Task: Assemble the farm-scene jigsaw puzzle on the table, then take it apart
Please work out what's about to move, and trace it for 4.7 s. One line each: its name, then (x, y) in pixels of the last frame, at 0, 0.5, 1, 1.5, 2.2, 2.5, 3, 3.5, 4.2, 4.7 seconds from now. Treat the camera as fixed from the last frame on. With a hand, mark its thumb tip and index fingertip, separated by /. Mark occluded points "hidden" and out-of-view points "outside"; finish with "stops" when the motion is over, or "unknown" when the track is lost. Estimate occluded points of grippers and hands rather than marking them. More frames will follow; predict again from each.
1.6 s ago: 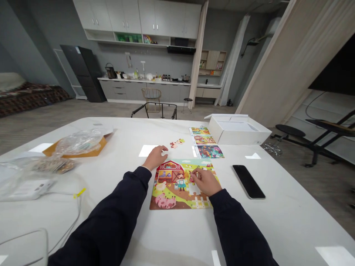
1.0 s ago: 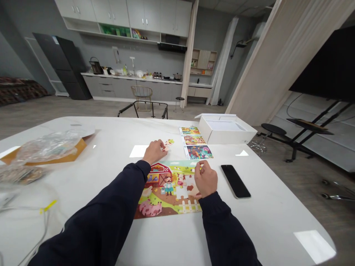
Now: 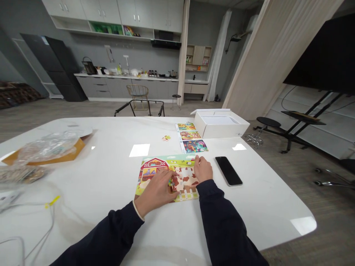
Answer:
brown and cream cow puzzle piece: (176, 180) (176, 180) (176, 173) (177, 185) (172, 173) (177, 176) (170, 173) (172, 172) (165, 170) (175, 182)
left hand: (177, 190)/(178, 176) (179, 191)/(179, 178) (174, 183)/(173, 168) (173, 184)/(176, 176) (173, 180)/(171, 166) (175, 182)/(176, 174) (168, 171)/(168, 167) (171, 177)/(170, 168) (166, 174)/(164, 166) (176, 189)/(177, 186)
right hand: (198, 156)/(197, 163) (196, 157)/(196, 164) (179, 163)/(180, 169) (174, 168)/(179, 173) (172, 171)/(175, 167) (175, 170)/(174, 168) (173, 169)/(173, 171) (177, 165)/(176, 171) (181, 159)/(178, 158) (187, 159)/(187, 161)

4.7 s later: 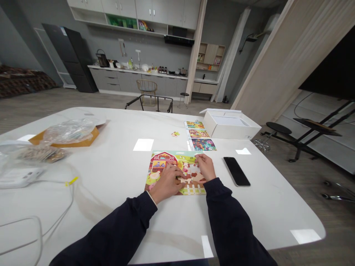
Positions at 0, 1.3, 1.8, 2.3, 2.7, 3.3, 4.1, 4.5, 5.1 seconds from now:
brown and cream cow puzzle piece: (184, 176) (193, 168) stops
yellow-green puzzle piece: (175, 134) (175, 134) (175, 134) (175, 134) (175, 134) (175, 134) (175, 134) (175, 134) (176, 146)
left hand: (185, 183)/(186, 180) (191, 173)/(193, 164) (194, 172)/(195, 170) (192, 172)/(192, 156) (192, 172)/(194, 160) (194, 171)/(195, 172) (184, 160)/(187, 158) (172, 146)/(173, 141) unknown
right hand: (196, 156)/(195, 157) (205, 154)/(202, 156) (202, 156)/(200, 157) (203, 156)/(199, 157) (202, 156)/(199, 157) stops

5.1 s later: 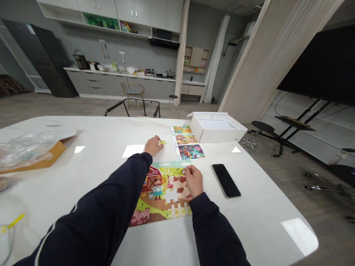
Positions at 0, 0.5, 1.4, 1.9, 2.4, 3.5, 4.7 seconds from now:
yellow-green puzzle piece: (159, 159) (158, 180) (172, 197) (173, 198) (174, 197) (174, 196) (166, 182)
right hand: (187, 169)/(184, 172) (187, 169)/(184, 171) (187, 169)/(184, 170) (187, 169)/(184, 170) (187, 169)/(184, 170) (185, 168)/(183, 169) (165, 184)/(166, 180)

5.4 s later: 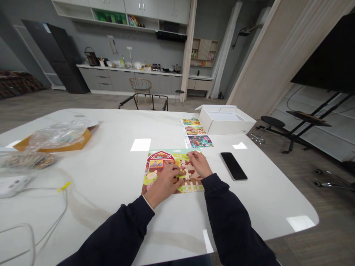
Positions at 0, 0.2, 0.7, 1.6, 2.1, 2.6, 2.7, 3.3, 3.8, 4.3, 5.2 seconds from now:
farm-scene jigsaw puzzle: (174, 171) (174, 171) (174, 171) (174, 172) (161, 176) (165, 175) stops
yellow-green puzzle piece: (183, 174) (184, 174) (183, 175) (167, 180) (167, 180) (167, 180) (167, 180) hidden hidden hidden hidden
bunch of puzzle pieces with barn corner on top: hidden hidden hidden (142, 156) (142, 156) (142, 156) (142, 156) (142, 156) (133, 155) (134, 157) (132, 160)
left hand: (183, 179)/(185, 176) (185, 180)/(187, 178) (183, 180)/(186, 181) (151, 175)/(151, 161) (140, 176)/(140, 161) (141, 173)/(140, 160) (138, 167)/(139, 158) (139, 158)/(139, 154) (134, 159)/(138, 154) (136, 160)/(138, 157) (134, 161)/(136, 155)
right hand: (188, 154)/(187, 157) (192, 154)/(191, 156) (191, 155)/(190, 158) (196, 162)/(197, 157) (189, 165)/(188, 160) (184, 162)/(187, 155) (184, 161)/(186, 155) (155, 180)/(149, 168) (150, 180)/(146, 170) stops

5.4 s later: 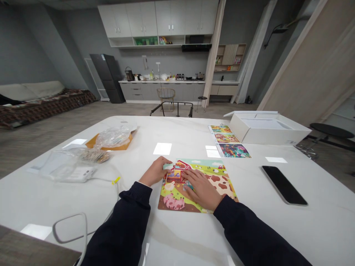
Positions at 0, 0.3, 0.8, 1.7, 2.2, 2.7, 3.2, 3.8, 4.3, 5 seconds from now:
bunch of puzzle pieces with barn corner on top: (168, 166) (169, 167) (166, 176) (169, 176) (163, 178) (168, 183) (163, 188) (165, 201) (162, 190) (172, 191)
left hand: (169, 171)/(172, 164) (169, 172)/(173, 164) (167, 180)/(171, 171) (168, 183)/(170, 171) (166, 181)/(166, 174) (168, 190)/(169, 179) (165, 196)/(168, 181) (161, 212)/(167, 193) (167, 196)/(167, 185) (171, 202)/(176, 188)
right hand: (185, 186)/(180, 175) (185, 186)/(180, 175) (186, 186)/(181, 176) (178, 196)/(178, 182) (179, 195)/(177, 180) (178, 195)/(176, 183) (178, 196)/(175, 182) (176, 199)/(175, 182) (179, 217)/(176, 191) (182, 204)/(182, 200)

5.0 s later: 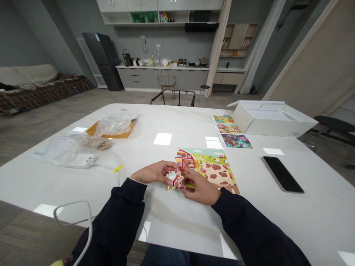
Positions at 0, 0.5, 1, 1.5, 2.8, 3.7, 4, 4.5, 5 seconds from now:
bunch of puzzle pieces with barn corner on top: (175, 178) (177, 186) (176, 177) (186, 183) (205, 184) (203, 184) (208, 192) (207, 187) (211, 189)
path and fence puzzle pieces: (190, 186) (191, 189) (195, 188) (204, 185) (217, 187) (224, 189) (226, 192) (227, 190) (230, 192)
left hand: (173, 188)/(178, 175) (177, 198)/(182, 184) (180, 185)/(183, 177) (190, 190)/(193, 180) (211, 191)/(209, 180) (210, 189)/(210, 177) (205, 200)/(213, 193) (210, 195)/(211, 185) (219, 191)/(214, 189)
right hand: (184, 190)/(184, 187) (183, 198)/(185, 185) (193, 202)/(190, 174) (199, 195)/(198, 184) (210, 201)/(209, 178) (221, 201)/(221, 184) (224, 201)/(223, 185) (225, 195)/(220, 182) (224, 194)/(220, 189)

